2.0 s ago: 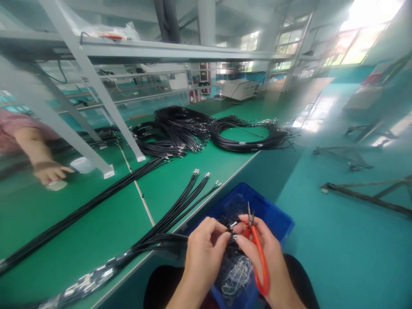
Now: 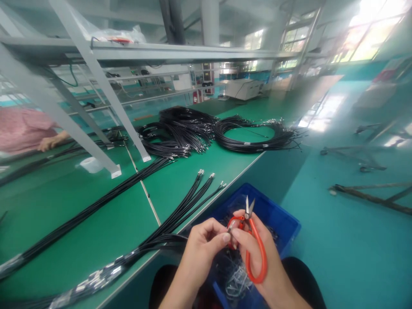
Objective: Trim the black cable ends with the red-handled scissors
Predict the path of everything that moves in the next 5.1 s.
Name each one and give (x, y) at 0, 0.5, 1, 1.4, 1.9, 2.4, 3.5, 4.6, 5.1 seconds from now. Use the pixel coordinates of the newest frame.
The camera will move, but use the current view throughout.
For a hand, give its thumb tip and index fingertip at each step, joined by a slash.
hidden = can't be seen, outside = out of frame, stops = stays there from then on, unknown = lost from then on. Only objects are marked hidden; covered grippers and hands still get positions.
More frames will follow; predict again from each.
red-handled scissors: (253, 230) (253, 231) (245, 240) (255, 250) (249, 250) (248, 251) (235, 265) (244, 248) (245, 248)
left hand: (233, 234)/(230, 243) (234, 233)/(229, 243) (233, 235)/(233, 245) (217, 225)/(220, 231) (219, 229)/(222, 236) (221, 231)/(222, 238) (223, 226)/(223, 234) (214, 228)/(217, 235) (216, 229)/(219, 238)
right hand: (234, 227)/(238, 216) (230, 227)/(238, 216) (236, 230)/(241, 218) (235, 257)/(233, 237) (240, 265)/(227, 254) (234, 265)/(227, 253) (224, 247)/(224, 241) (234, 261)/(222, 251) (234, 261)/(224, 253)

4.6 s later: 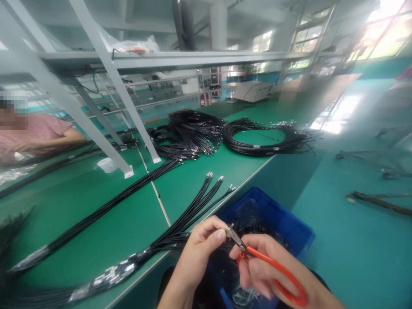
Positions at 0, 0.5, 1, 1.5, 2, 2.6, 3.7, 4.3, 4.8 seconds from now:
red-handled scissors: (257, 254) (258, 254) (266, 268) (256, 244) (243, 275) (274, 243) (273, 237) (268, 239) (267, 234)
bundle of black cables with white labels: (153, 249) (154, 248) (155, 248) (147, 256) (148, 255) (150, 255) (154, 250) stops
left hand: (225, 231)/(228, 239) (227, 233)/(230, 241) (228, 232)/(231, 238) (250, 270)/(249, 269) (195, 226)/(197, 226) (235, 237)/(242, 236) (249, 249)/(247, 251) (240, 236)/(240, 242) (230, 237)/(241, 230)
right hand: (248, 266)/(234, 256) (247, 266)/(236, 257) (253, 288)/(248, 268) (245, 234)/(246, 220) (238, 265)/(234, 258) (255, 235)/(259, 223) (253, 233)/(255, 223) (248, 236)/(251, 226) (249, 231)/(253, 222)

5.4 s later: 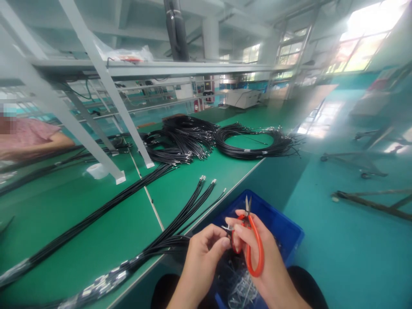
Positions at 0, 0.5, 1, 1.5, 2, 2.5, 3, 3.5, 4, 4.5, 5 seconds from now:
red-handled scissors: (253, 228) (250, 235) (251, 235) (251, 235) (247, 238) (244, 244) (246, 256) (248, 255) (250, 260) (253, 253) (265, 245)
bundle of black cables with white labels: (145, 254) (145, 254) (145, 254) (146, 253) (146, 252) (146, 252) (148, 252) (152, 249) stops
left hand: (229, 239)/(230, 245) (230, 239)/(228, 248) (227, 227)/(227, 233) (219, 233)/(228, 226) (228, 235)/(229, 241) (226, 232)/(226, 239) (223, 227)/(225, 228) (228, 229)/(230, 230) (228, 228)/(232, 229) (230, 230)/(234, 232) (233, 234)/(237, 237)
right hand: (236, 222)/(239, 213) (232, 229)/(240, 216) (231, 231)/(240, 219) (232, 229)/(241, 218) (233, 227)/(239, 215) (237, 230)/(240, 219) (226, 255)/(224, 252) (227, 247)/(225, 247) (234, 257)/(232, 259) (236, 245)/(235, 249) (247, 240)/(251, 228)

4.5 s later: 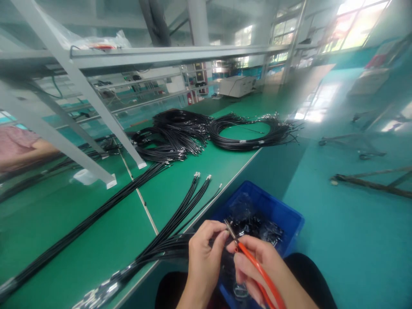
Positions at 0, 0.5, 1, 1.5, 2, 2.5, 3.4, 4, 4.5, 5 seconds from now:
red-handled scissors: (250, 257) (263, 245) (261, 238) (257, 241) (266, 254) (256, 255) (258, 261) (258, 244) (259, 240) (259, 252)
left hand: (225, 231)/(230, 233) (229, 236)/(234, 238) (233, 239)/(235, 247) (234, 238)/(235, 247) (225, 233)/(225, 238) (225, 235)/(226, 239) (223, 237)/(223, 240) (228, 236)/(228, 242) (231, 235)/(236, 243) (225, 232)/(227, 238)
right hand: (231, 250)/(231, 252) (243, 241)/(248, 227) (236, 229)/(248, 218) (238, 229)/(247, 219) (255, 268)/(241, 250) (253, 271)/(238, 261) (250, 278)/(238, 269) (236, 240)/(240, 222) (241, 229)/(248, 218) (251, 266)/(240, 256)

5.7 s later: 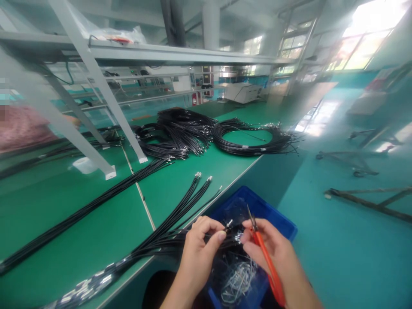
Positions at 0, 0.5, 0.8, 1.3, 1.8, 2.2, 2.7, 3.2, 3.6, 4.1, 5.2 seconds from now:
red-handled scissors: (263, 247) (251, 231) (247, 233) (232, 252) (242, 255) (240, 252) (255, 252) (225, 274) (270, 235) (260, 243) (250, 239)
bundle of black cables with white labels: (138, 253) (136, 254) (135, 254) (135, 253) (134, 255) (133, 255) (133, 257) (127, 266) (134, 256) (136, 260) (131, 261)
left hand: (224, 232)/(225, 240) (224, 234)/(225, 246) (220, 233)/(222, 245) (217, 228)/(220, 238) (211, 230)/(211, 241) (211, 231)/(212, 244) (228, 243)/(230, 250) (187, 224)/(190, 222) (226, 233)/(231, 226) (232, 241)/(231, 243) (229, 236)/(232, 240)
right hand: (239, 244)/(244, 229) (230, 231)/(234, 219) (225, 228)/(232, 219) (228, 241)/(229, 227) (234, 277)/(223, 262) (227, 265)/(221, 255) (234, 256)/(235, 240) (220, 265)/(217, 259) (249, 220)/(260, 209) (237, 231)/(249, 217) (229, 235)/(236, 225)

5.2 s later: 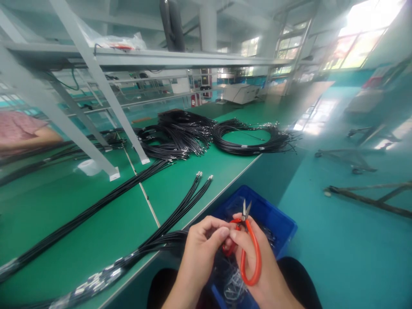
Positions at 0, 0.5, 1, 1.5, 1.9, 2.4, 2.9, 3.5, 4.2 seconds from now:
red-handled scissors: (250, 230) (251, 227) (251, 225) (248, 230) (247, 237) (235, 237) (239, 254) (242, 254) (246, 253)
left hand: (230, 228)/(233, 231) (228, 227)/(227, 231) (214, 227)/(222, 228) (226, 233)/(227, 237) (226, 230)/(224, 237) (223, 230)/(222, 235) (222, 227)/(221, 227) (225, 229)/(227, 231) (225, 228)/(228, 230)
right hand: (231, 227)/(237, 218) (234, 226)/(237, 219) (233, 221)/(235, 216) (229, 220)/(238, 209) (234, 222)/(242, 210) (231, 231)/(231, 221) (219, 255)/(223, 249) (221, 247)/(226, 249) (227, 250)/(229, 248)

